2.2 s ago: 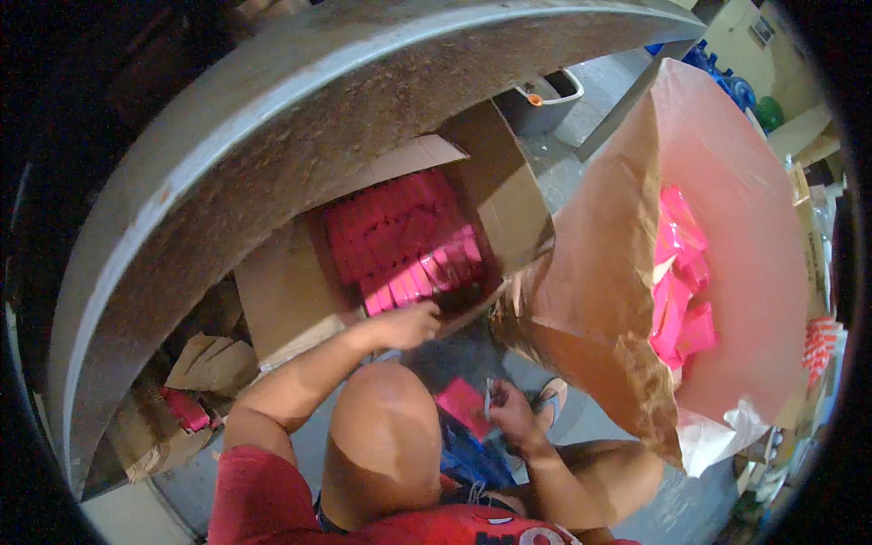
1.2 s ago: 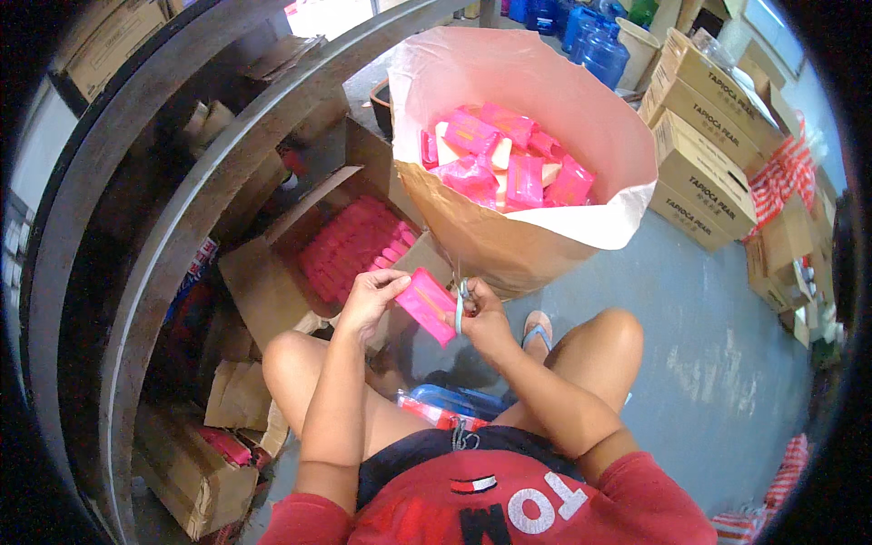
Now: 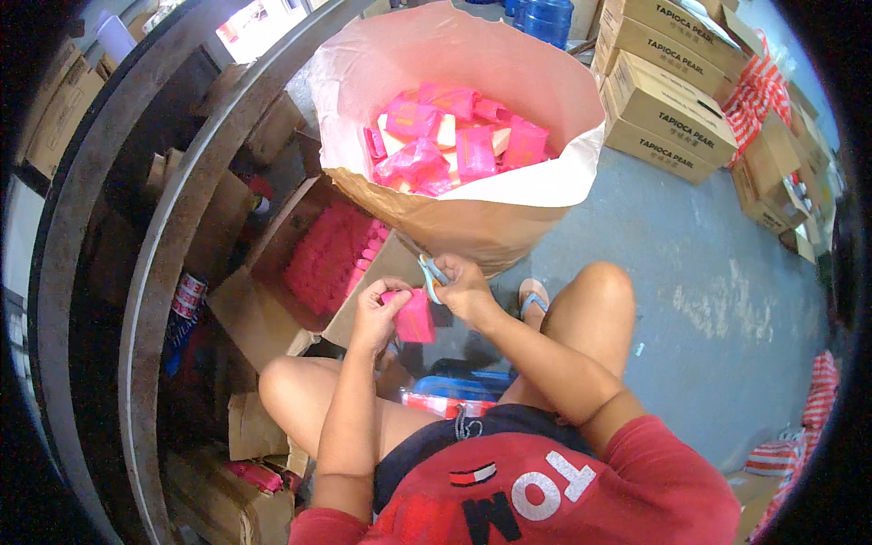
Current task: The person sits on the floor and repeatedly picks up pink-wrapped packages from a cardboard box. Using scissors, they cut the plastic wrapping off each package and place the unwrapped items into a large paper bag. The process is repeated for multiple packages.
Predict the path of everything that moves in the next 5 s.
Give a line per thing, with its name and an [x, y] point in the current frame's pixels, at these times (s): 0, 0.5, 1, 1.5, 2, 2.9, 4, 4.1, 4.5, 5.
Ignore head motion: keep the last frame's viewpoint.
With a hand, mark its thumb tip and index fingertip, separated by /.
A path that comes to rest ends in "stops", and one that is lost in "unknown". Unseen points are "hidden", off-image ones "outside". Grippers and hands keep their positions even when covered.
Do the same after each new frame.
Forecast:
light blue-handled scissors: [426, 268] [413, 286] [442, 308] [439, 327] [444, 345] [452, 353] [451, 371] stops
pink-wrapped package: [413, 316] [401, 331] [387, 326] [412, 343] [412, 363] [427, 373] [433, 384] stops
left hand: [408, 296]/[407, 289] [406, 306]/[405, 304] [393, 310]/[393, 302] [417, 326]/[414, 320] [419, 340]/[418, 335] [434, 347]/[432, 345] [444, 356]/[442, 356] [444, 355]/[442, 356] [446, 349]/[442, 352] [448, 345]/[445, 344]
right hand: [426, 289]/[427, 277] [419, 302]/[419, 283] [455, 331]/[452, 307] [453, 353]/[453, 321] [455, 361]/[466, 348] [462, 369]/[470, 352] [461, 383]/[467, 365] [461, 380]/[465, 364] [459, 379]/[463, 364] [457, 387]/[461, 366]

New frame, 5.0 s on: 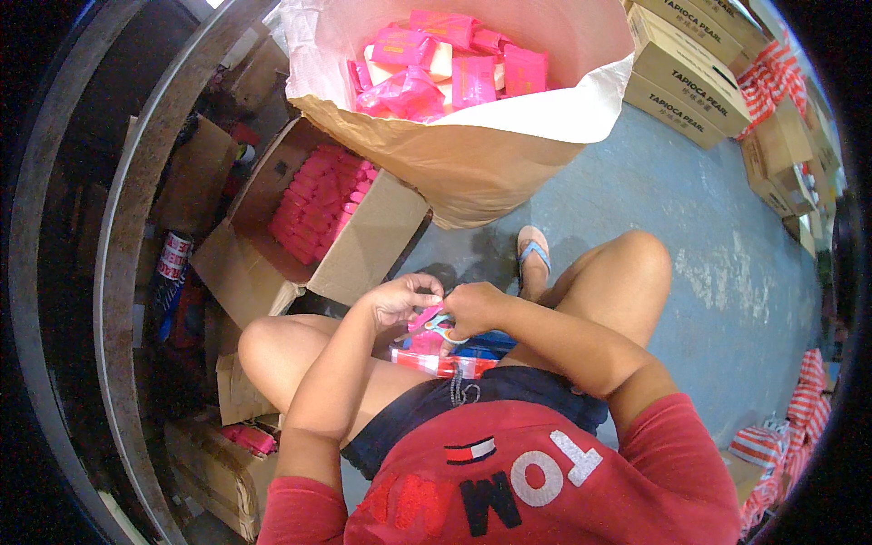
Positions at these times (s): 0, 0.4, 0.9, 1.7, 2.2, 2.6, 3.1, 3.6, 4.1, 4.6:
light blue-handled scissors: [437, 326] [436, 321] [435, 317] [425, 312] [421, 277] [412, 278] [418, 255] [423, 235] [396, 243] [388, 271]
pink-wrapped package: [426, 337] [426, 336] [429, 337] [411, 333] [393, 292] [393, 293] [390, 271] [372, 253] [323, 227] [300, 225]
thin pink wrapper strip: [425, 316] [426, 309] [426, 306] [410, 303] [209, 242] outside hidden hidden hidden hidden
left hand: [440, 297]/[437, 296] [440, 292]/[438, 289] [439, 287]/[438, 288] [415, 289]/[412, 289] [196, 224]/[206, 232] outside [751, 390]/[783, 366] [304, 283]/[331, 252] [277, 230]/[310, 200] [240, 239]/[291, 187]
right hand: [450, 344]/[455, 321] [447, 342]/[457, 317] [447, 332]/[454, 314] [424, 331]/[424, 310] [401, 293]/[404, 279] [397, 295]/[403, 277] [400, 273]/[400, 256] [396, 247]/[390, 234] [375, 262]/[372, 249] [384, 301]/[408, 304]

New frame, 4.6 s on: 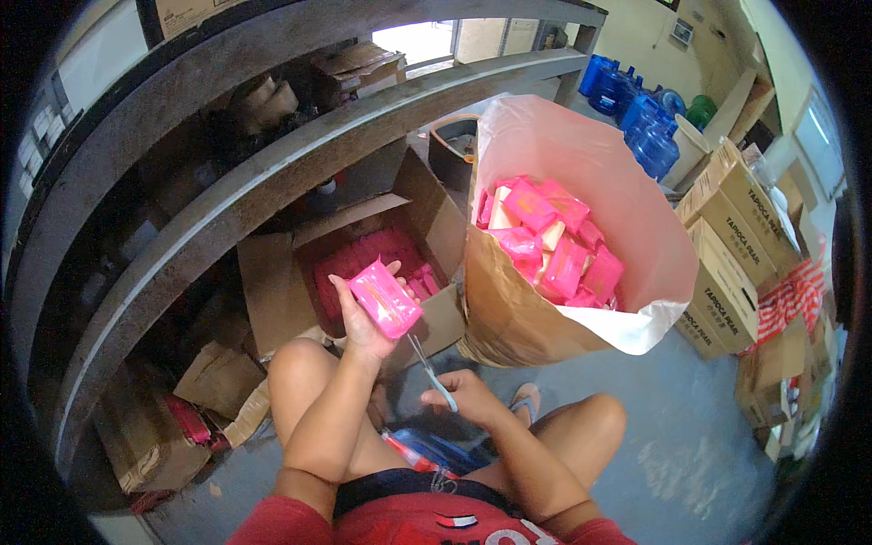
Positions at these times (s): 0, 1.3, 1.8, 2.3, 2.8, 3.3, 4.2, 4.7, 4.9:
pink-wrapped package: [384, 300] [401, 312] [404, 319] [401, 317] [397, 316] [400, 321] [404, 333] stops
left hand: [326, 276]/[392, 265] [348, 283]/[416, 284] [358, 288]/[416, 293] [354, 285]/[413, 288] [352, 286]/[409, 288] [357, 293]/[413, 292] [366, 311]/[422, 304] [373, 316]/[425, 304] [377, 320]/[424, 307]
right hand: [419, 396]/[431, 406] [419, 389]/[432, 400] [417, 383]/[419, 388] [416, 383]/[427, 396] stops

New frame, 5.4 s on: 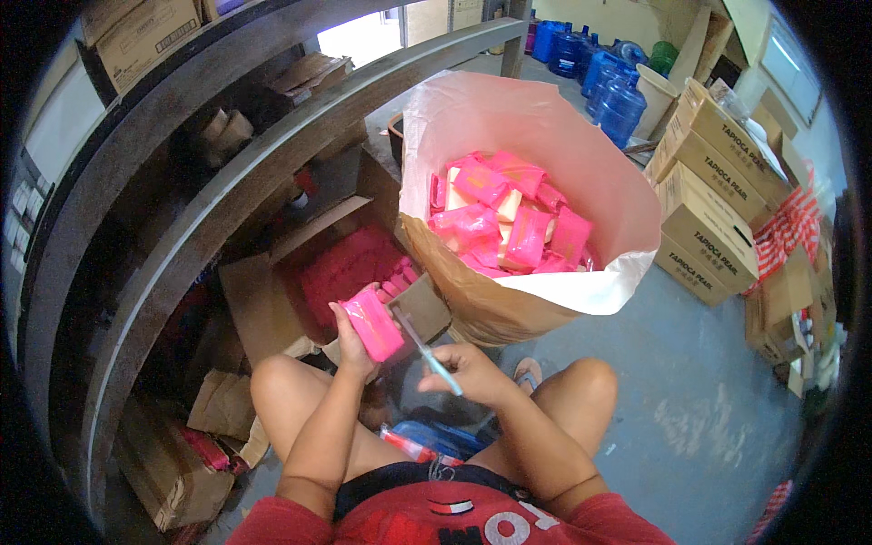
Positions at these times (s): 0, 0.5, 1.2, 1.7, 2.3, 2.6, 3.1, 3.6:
light blue-handled scissors: [428, 354] [412, 391] [414, 374] [434, 370] [426, 371] [427, 374] [438, 370] [436, 376]
pink-wrapped package: [372, 324] [307, 205] [496, 131] [507, 189] [507, 189] hidden hidden hidden
left hand: [328, 302]/[375, 287] [258, 181]/[298, 148] [510, 74]/[515, 87] [639, 288]/[652, 265] [465, 437]/[501, 417] [432, 380]/[448, 352] [362, 279]/[368, 277] [372, 278]/[359, 257]
right hand: [419, 385]/[433, 384] [402, 415]/[425, 402] [411, 404]/[428, 395] [436, 388]/[440, 360] [441, 384]/[444, 376] [439, 382]/[441, 375] [447, 380]/[450, 376] [439, 383]/[445, 379]

